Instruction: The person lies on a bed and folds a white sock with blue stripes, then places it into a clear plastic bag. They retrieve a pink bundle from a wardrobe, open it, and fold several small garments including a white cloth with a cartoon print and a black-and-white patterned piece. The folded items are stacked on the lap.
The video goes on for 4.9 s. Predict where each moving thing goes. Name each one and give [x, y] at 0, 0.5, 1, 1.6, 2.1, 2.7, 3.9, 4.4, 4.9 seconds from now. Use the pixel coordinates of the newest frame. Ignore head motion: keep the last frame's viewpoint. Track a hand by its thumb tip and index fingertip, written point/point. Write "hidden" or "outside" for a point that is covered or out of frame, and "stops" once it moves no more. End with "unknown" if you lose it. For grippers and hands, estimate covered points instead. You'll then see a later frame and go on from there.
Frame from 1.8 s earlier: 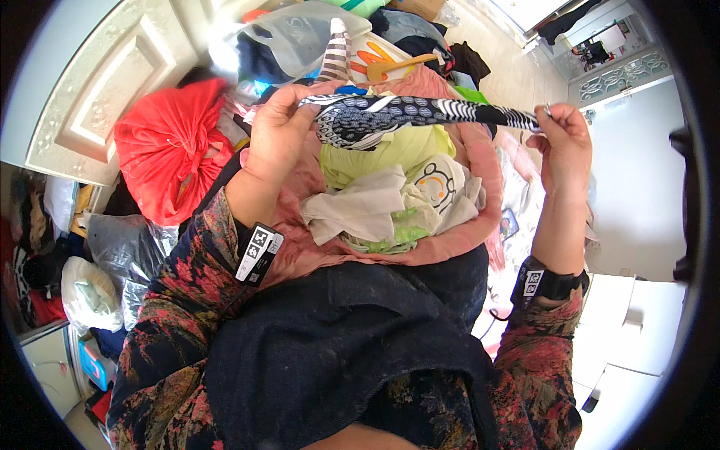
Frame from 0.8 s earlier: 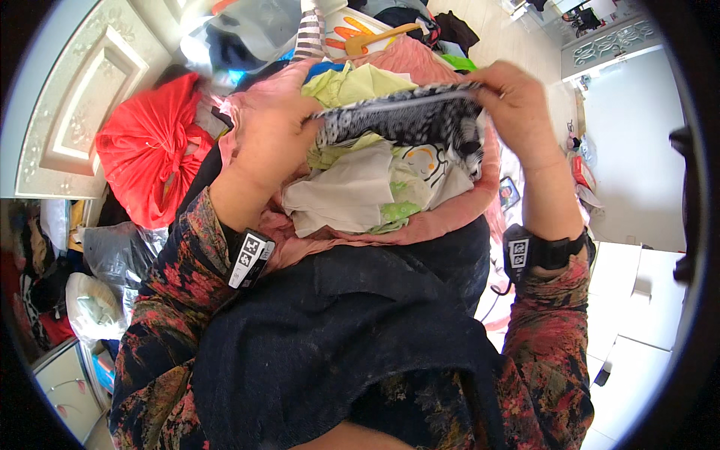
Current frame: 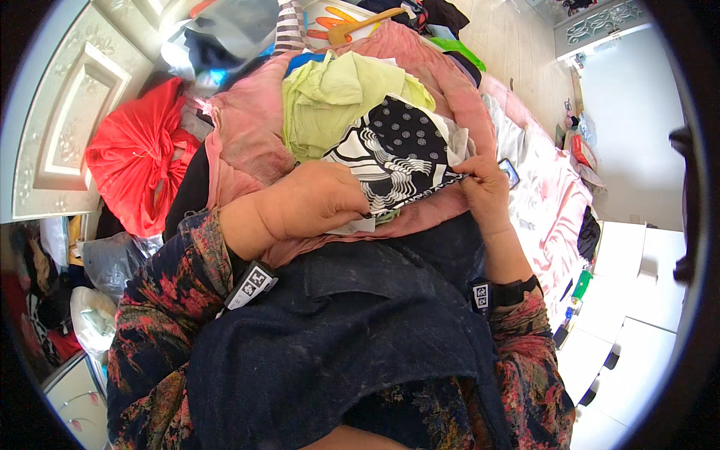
black-and-white patterned cloth: [399, 155] [401, 153] [330, 102] [300, 58] [281, 132] [342, 71] [384, 165] [372, 168] [330, 176]
pale green garment: [349, 92] [349, 92] [349, 92] [349, 92] [349, 92] [349, 92] [349, 92] [319, 88] [246, 101]
left hand: [354, 217]/[358, 214] [357, 206]/[365, 198] [261, 80]/[265, 74] [246, 65]/[253, 64] [292, 91]/[297, 83] [285, 97]/[289, 89] [345, 195]/[363, 178] [342, 201]/[362, 186] [346, 199]/[366, 182]
right hand: [469, 179]/[459, 168] [475, 175]/[465, 161] [444, 97]/[443, 90] [418, 15]/[416, 16] [308, 97]/[309, 86] [401, 28]/[396, 25] [396, 90]/[402, 63] [376, 87]/[390, 82] [390, 147]/[369, 132]

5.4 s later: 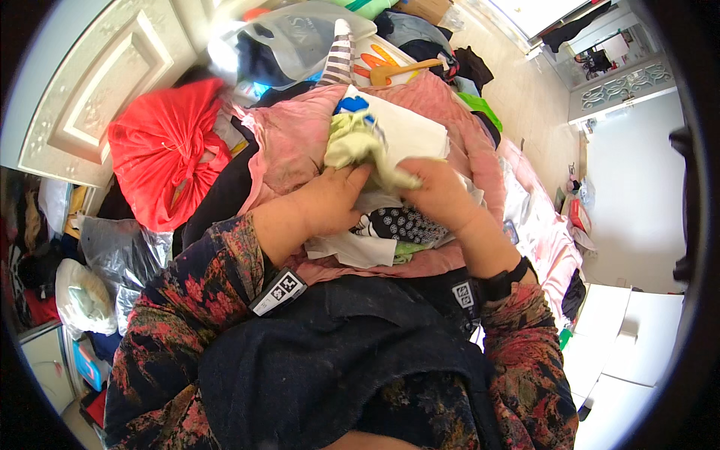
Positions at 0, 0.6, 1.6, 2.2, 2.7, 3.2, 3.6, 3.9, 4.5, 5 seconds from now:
pale green garment: [366, 146] [395, 135] [395, 139] [416, 143] [391, 173] [221, 258] [267, 220] [208, 138] [217, 226] [177, 267]
stack of folded yellow, blue and white cloths: [399, 133] [347, 131] [352, 131] [387, 129] [433, 85] [279, 76] [281, 94] [164, 223] [215, 315] [211, 294]
left hand: [356, 212]/[366, 172] [331, 206]/[328, 205] [326, 195]/[326, 191] [329, 186]/[317, 188] [334, 151]/[347, 145] [293, 182]/[288, 136] [276, 216]/[283, 197] [135, 188]/[188, 156] [207, 273]/[182, 216] [210, 272]/[179, 216]
right hand: [404, 186]/[399, 169] [343, 178]/[359, 138] [346, 162]/[357, 148] [384, 135]/[390, 131] [489, 75]/[475, 57] [373, 38]/[330, 15] [353, 52]/[335, 28] [292, 222]/[256, 215] [270, 273]/[268, 247] [219, 186]/[213, 179]

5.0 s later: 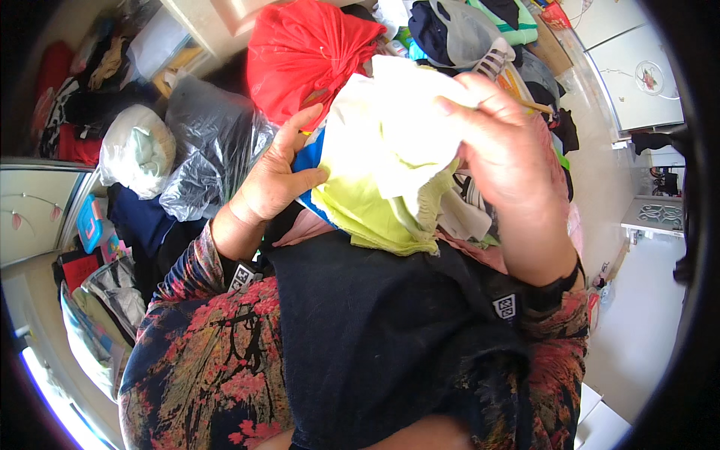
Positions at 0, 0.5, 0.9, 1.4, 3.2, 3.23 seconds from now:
pale green garment: [411, 129] [547, 140] [572, 162] [468, 133] [622, 121] [624, 119]
stack of folded yellow, blue and white cloths: [360, 186] [386, 160] [432, 194] stops
left hand: [324, 177]/[323, 112] [314, 181]/[328, 135] [307, 138]/[317, 92] [467, 121]/[464, 91] unknown
right hand: [445, 100]/[426, 92] [651, 151]/[631, 113] [634, 152]/[610, 123] [501, 107]/[481, 80] unknown

